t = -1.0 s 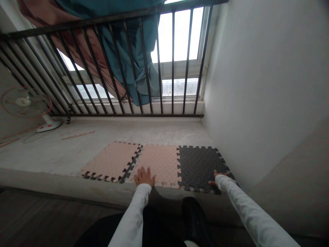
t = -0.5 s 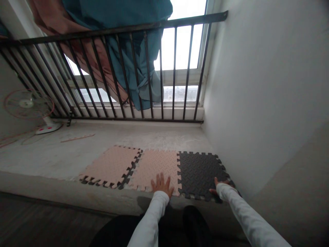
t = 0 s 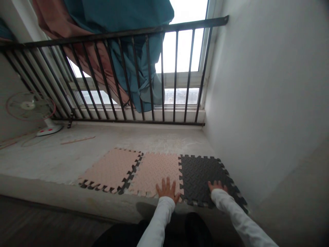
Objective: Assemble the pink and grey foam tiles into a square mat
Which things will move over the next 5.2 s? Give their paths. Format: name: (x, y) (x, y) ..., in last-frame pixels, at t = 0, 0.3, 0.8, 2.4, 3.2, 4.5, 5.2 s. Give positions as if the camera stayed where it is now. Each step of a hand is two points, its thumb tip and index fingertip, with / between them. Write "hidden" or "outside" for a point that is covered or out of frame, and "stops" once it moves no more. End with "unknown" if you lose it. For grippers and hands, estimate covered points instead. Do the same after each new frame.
pink foam tile: (111, 169) (111, 169) (111, 169) (196, 164) (198, 151) (197, 145) (197, 145)
left hand: (179, 193)/(175, 181) (178, 193)/(174, 181) (182, 195)/(175, 181) (204, 192)/(201, 176) (162, 174)/(159, 166) (162, 174)/(159, 167) (158, 175)/(157, 167)
right hand: (200, 189)/(200, 179) (176, 180)/(178, 172) (173, 163)/(178, 156) (217, 221)/(218, 208) (191, 163)/(198, 159) (179, 158)/(182, 154) (199, 159)/(208, 156)

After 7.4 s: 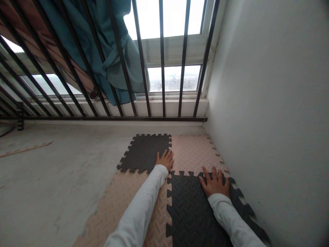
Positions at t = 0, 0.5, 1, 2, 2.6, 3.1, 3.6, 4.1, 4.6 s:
left hand: (173, 160)/(174, 153) (173, 168)/(172, 158) (161, 172)/(153, 162) (134, 177)/(125, 169) (134, 176)/(126, 168) (134, 177)/(127, 168) (134, 177)/(127, 168) (137, 183)/(133, 172) outside/(142, 234)
right hand: (201, 177)/(204, 167) (201, 177)/(205, 167) (201, 177)/(204, 167) (200, 175)/(204, 167) (162, 159)/(165, 153) (163, 145)/(170, 138) (161, 142)/(169, 136) (159, 178)/(166, 166) outside/(160, 244)

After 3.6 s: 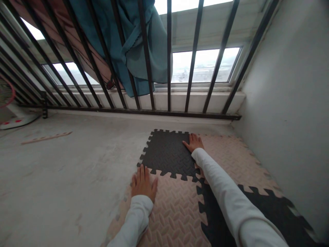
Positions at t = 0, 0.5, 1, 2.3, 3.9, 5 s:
pink foam tile: (167, 213) (167, 213) (167, 213) outside outside outside
dark grey foam tile: (254, 220) (254, 220) (254, 220) outside hidden hidden
left hand: (154, 179)/(146, 168) (159, 187)/(154, 173) outside outside outside outside
right hand: (183, 141)/(191, 134) (186, 185)/(192, 170) outside outside unknown

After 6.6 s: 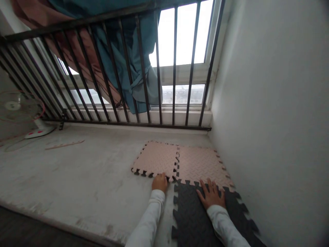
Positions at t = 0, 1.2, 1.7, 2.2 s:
pink foam tile: (202, 165) (202, 165) (203, 167) (193, 132)
pink foam tile: (156, 159) (110, 142) (89, 192) (89, 192)
dark grey foam tile: (155, 165) (110, 145) (90, 198) (90, 198)
left hand: (164, 177)/(165, 176) (86, 160)/(83, 160) unknown
right hand: (197, 190)/(200, 180) (198, 189)/(201, 179) (178, 178)/(176, 173) (196, 139)/(195, 140)

